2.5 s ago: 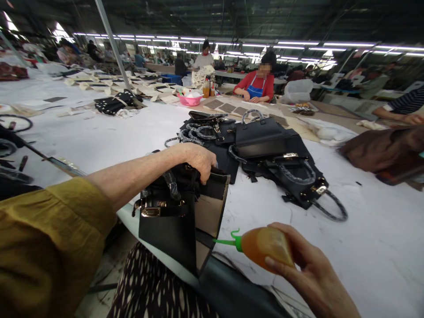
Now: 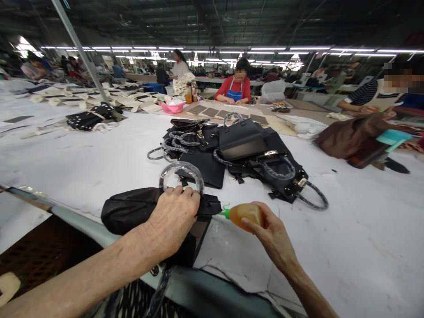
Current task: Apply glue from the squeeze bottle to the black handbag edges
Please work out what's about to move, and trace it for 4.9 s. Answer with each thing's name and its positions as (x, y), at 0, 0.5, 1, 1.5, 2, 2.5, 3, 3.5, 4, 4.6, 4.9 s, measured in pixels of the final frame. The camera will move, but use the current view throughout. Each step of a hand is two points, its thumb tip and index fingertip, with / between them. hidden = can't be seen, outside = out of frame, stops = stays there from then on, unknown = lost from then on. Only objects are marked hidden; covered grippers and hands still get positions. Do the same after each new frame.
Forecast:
glue squeeze bottle with green nozzle: (244, 216) (245, 220) (245, 223) (244, 221) (246, 225) (245, 231) (244, 240) (245, 252) (248, 260) (250, 273) (253, 275)
black handbag with wrapped handles: (166, 219) (165, 220) (164, 229) (164, 233) (164, 233) (165, 232) (165, 232) stops
left hand: (193, 212)/(193, 205) (192, 215)/(192, 207) (191, 225)/(194, 210) (190, 227)/(194, 213) (191, 229)/(193, 217) (191, 228)/(194, 216) (191, 227)/(193, 217) (192, 225)/(195, 215) (192, 222)/(194, 213) stops
right hand: (243, 215)/(248, 207) (245, 219)/(247, 212) (246, 220)/(247, 218) (245, 218)/(247, 218) (248, 220)/(249, 223) (248, 225)/(248, 228) (247, 235)/(246, 236) (249, 247)/(246, 247) (252, 250)/(245, 254) (252, 260)/(245, 269) (255, 268)/(254, 264)

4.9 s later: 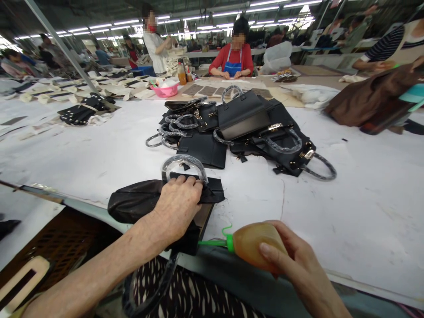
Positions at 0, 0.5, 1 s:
glue squeeze bottle with green nozzle: (257, 245) (253, 226) (246, 211)
right hand: (259, 238)/(258, 235) (253, 222)/(257, 215) (242, 211)/(251, 201)

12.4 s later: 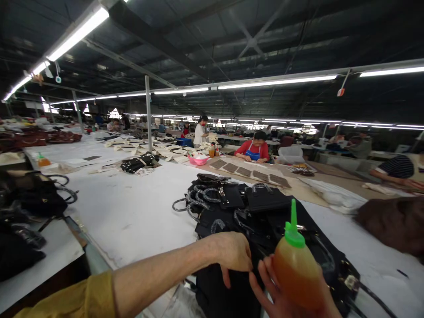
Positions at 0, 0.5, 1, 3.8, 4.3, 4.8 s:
glue squeeze bottle with green nozzle: hidden hidden (289, 250) hidden outside (358, 304)
black handbag with wrapped handles: (224, 284) (225, 280) (224, 263) (226, 278) (217, 297) (222, 309)
left hand: (253, 275)/(246, 279) (252, 277)/(243, 277) (184, 222)/(184, 226) (231, 229)/(229, 236) (240, 246)/(237, 252) (256, 261)/(251, 264)

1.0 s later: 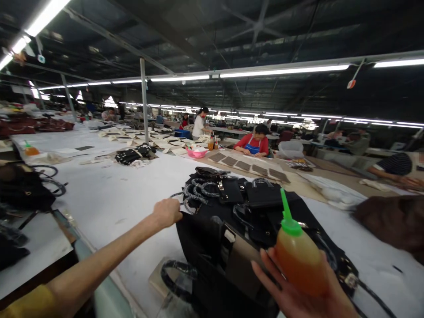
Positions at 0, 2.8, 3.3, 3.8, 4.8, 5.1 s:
glue squeeze bottle with green nozzle: (299, 258) hidden outside outside outside outside
black handbag with wrapped handles: (222, 265) (225, 286) (215, 310) outside (224, 316) (223, 317)
left hand: (179, 220)/(179, 224) (232, 231)/(229, 237) (242, 251)/(238, 256) (259, 267)/(252, 268) (261, 270)/(252, 267) (260, 271)/(251, 266)

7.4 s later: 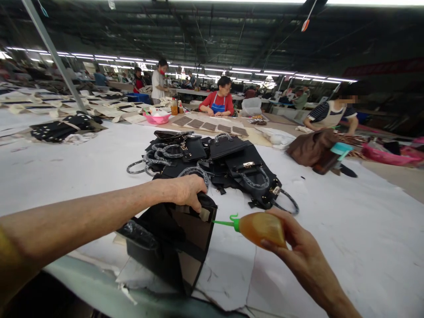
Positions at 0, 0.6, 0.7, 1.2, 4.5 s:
glue squeeze bottle with green nozzle: (261, 230) (262, 230) (261, 231) (255, 237) (242, 258)
left hand: (199, 212)/(200, 207) (195, 212)/(194, 209) (194, 211)/(194, 210) (192, 212)/(191, 211) unknown
right hand: (262, 234)/(265, 214) (264, 234)/(268, 214) (261, 235)/(266, 215) (256, 242)/(260, 223) (247, 252)/(246, 246)

